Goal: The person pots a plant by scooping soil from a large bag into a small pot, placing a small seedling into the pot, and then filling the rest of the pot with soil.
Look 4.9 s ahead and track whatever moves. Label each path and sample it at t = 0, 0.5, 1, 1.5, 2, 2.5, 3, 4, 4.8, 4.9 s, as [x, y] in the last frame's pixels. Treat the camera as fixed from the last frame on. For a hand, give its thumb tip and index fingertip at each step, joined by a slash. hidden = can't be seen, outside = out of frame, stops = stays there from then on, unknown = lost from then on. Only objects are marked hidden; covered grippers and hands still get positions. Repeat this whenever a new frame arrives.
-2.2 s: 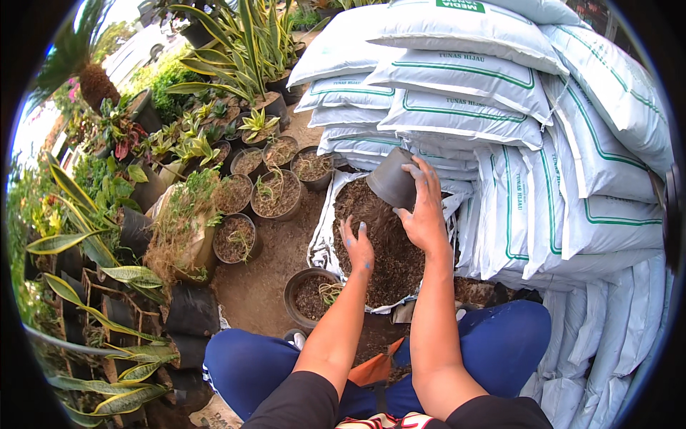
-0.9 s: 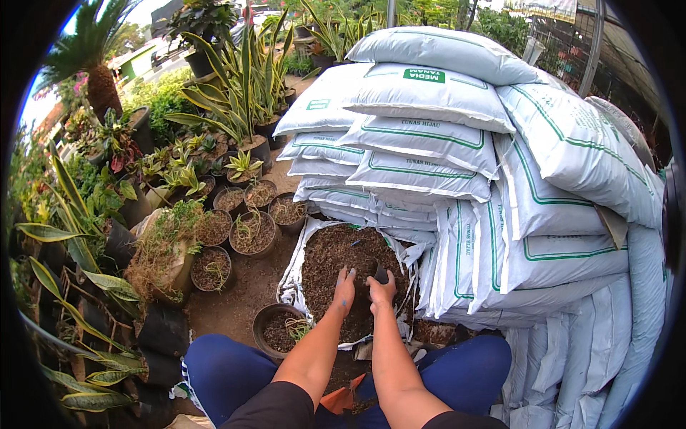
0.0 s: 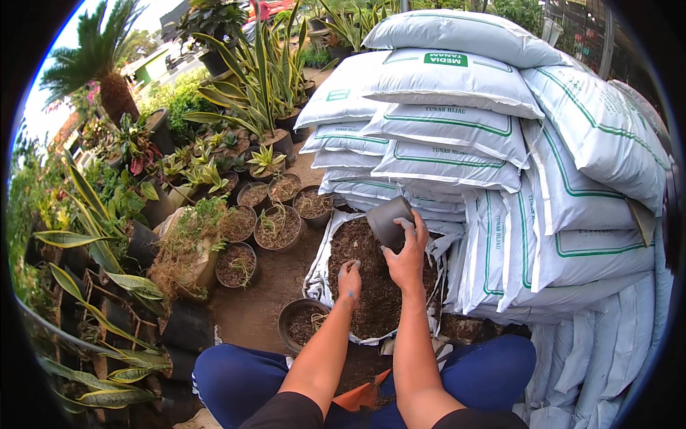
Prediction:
small dark gray plastic pot: [391, 223] [402, 215] [401, 248] [403, 266] [406, 249] [428, 279] [402, 292] [403, 230] [399, 262] [409, 258]
left hand: [358, 261]/[355, 262] [358, 275]/[347, 268] [356, 272]/[343, 267] [362, 272]/[357, 269] [360, 278]/[354, 274] [364, 291]/[344, 283] [383, 285]/[369, 274] [360, 272]/[361, 264] [374, 255]/[380, 252] [384, 253]/[387, 248]
right hand: [387, 249]/[398, 223] [395, 238]/[410, 216] [389, 265]/[408, 239] [394, 282]/[414, 255] [406, 274]/[417, 246] [419, 290]/[442, 270] [387, 297]/[416, 284] [401, 262]/[415, 225] [388, 268]/[410, 259] [401, 264]/[419, 258]

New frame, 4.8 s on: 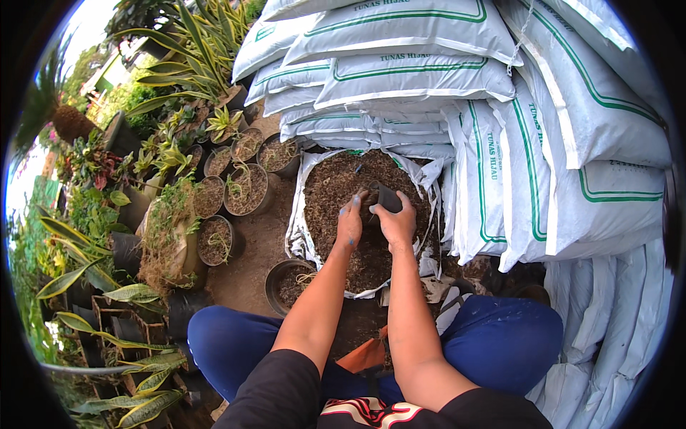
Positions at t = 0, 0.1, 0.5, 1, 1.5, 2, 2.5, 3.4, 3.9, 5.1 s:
small dark gray plastic pot: [387, 199] [398, 194] [393, 188] [384, 193] [384, 186] [323, 215] [317, 231] [334, 236] [331, 235] [346, 236]
small green seedling: [305, 279] [305, 279] [305, 279] [305, 279] [305, 279] [305, 279] [305, 279] [324, 283] [325, 286] [337, 274]
left hand: [357, 196]/[365, 191] [367, 192]/[372, 186] [349, 203]/[355, 199] [336, 219]/[339, 215] [319, 222]/[325, 213] [266, 290]/[276, 277] [313, 296]/[323, 269] [314, 274]/[319, 248] [318, 281]/[335, 269] [332, 282]/[339, 274]
right hand: [375, 208]/[401, 193] [388, 202]/[411, 191] [400, 192]/[415, 186] [396, 194]/[403, 193] [394, 187]/[401, 189] [335, 213]/[345, 204] [321, 228]/[341, 213] [338, 234]/[355, 214] [335, 232]/[352, 213] [351, 232]/[369, 217]

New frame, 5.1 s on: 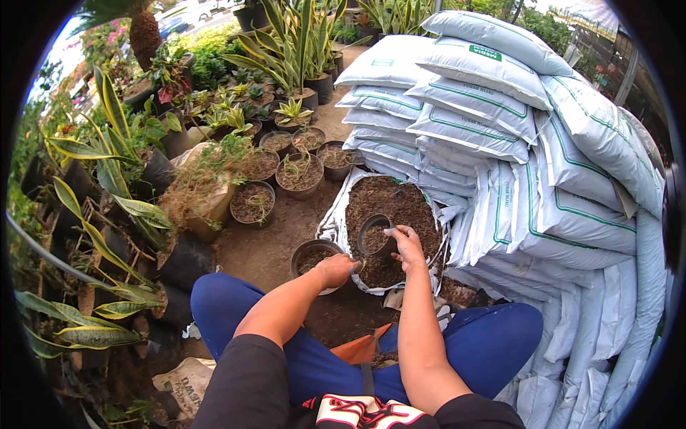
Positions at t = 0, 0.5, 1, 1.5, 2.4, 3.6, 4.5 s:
small dark gray plastic pot: [376, 236] [357, 230] [362, 225] [345, 234] [346, 244] [339, 233] [336, 236]
small green seedling: [357, 266] [333, 269] [327, 276] [332, 277] [323, 280] stops
left hand: [345, 275]/[353, 270] [328, 276]/[329, 267] [311, 273]/[323, 264] [317, 289]/[338, 267] [305, 264]/[311, 252] [315, 288]/[314, 283] [311, 251]/[318, 241]
right hand: [386, 231]/[397, 227] [366, 226]/[378, 224] [364, 229]/[382, 220] [351, 238]/[363, 221] [349, 247]/[359, 228] [340, 254]/[345, 231] [343, 259]/[343, 230]

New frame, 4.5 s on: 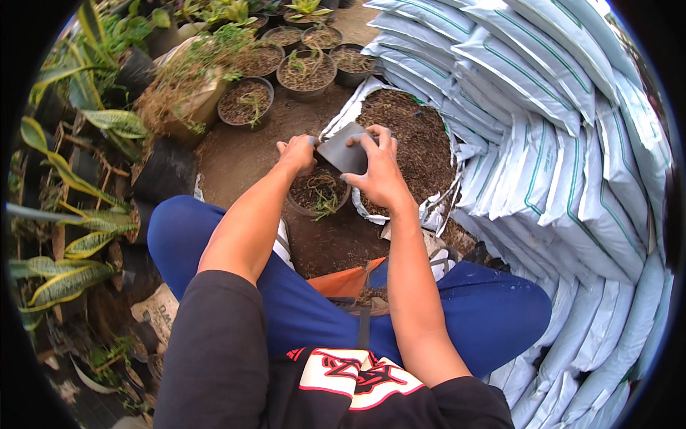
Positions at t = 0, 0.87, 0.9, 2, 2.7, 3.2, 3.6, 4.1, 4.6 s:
small dark gray plastic pot: [346, 149] [427, 182] [425, 180] [393, 143] [369, 162] [358, 170] [352, 167] [356, 160] [349, 158]
small green seedling: [324, 198] hidden hidden [323, 200] [324, 196] [312, 176] [312, 173] [310, 184] [308, 175]
left hand: [310, 163]/[319, 151] [404, 161]/[392, 140] [405, 159]/[393, 140] [307, 198]/[332, 178] [327, 186]/[322, 178] [305, 163]/[298, 159] [303, 158]/[298, 156] [308, 166]/[308, 161] [287, 192]/[287, 174]
right hand: [350, 178]/[356, 144] [406, 175]/[439, 186] [404, 173]/[436, 184] [408, 149]/[408, 145] [380, 166]/[389, 151] [357, 168]/[375, 153] [348, 168]/[372, 150] [348, 167]/[371, 145] [344, 171]/[362, 141]

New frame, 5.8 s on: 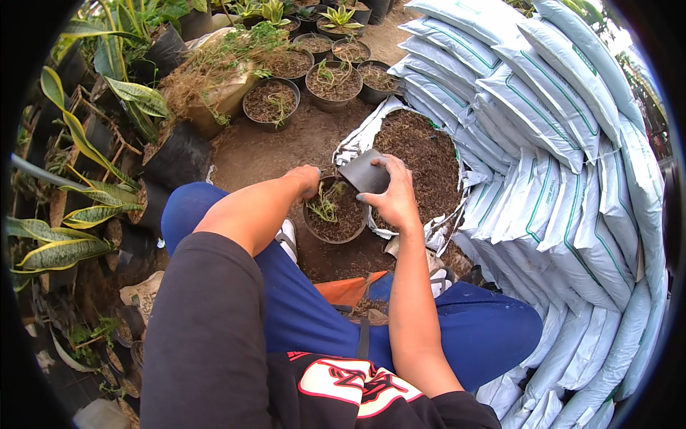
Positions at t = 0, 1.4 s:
small dark gray plastic pot: [364, 175] [379, 178]
left hand: [299, 195]/[305, 191] [330, 193]/[339, 185]
right hand: [364, 199]/[377, 164] [380, 184]/[398, 165]

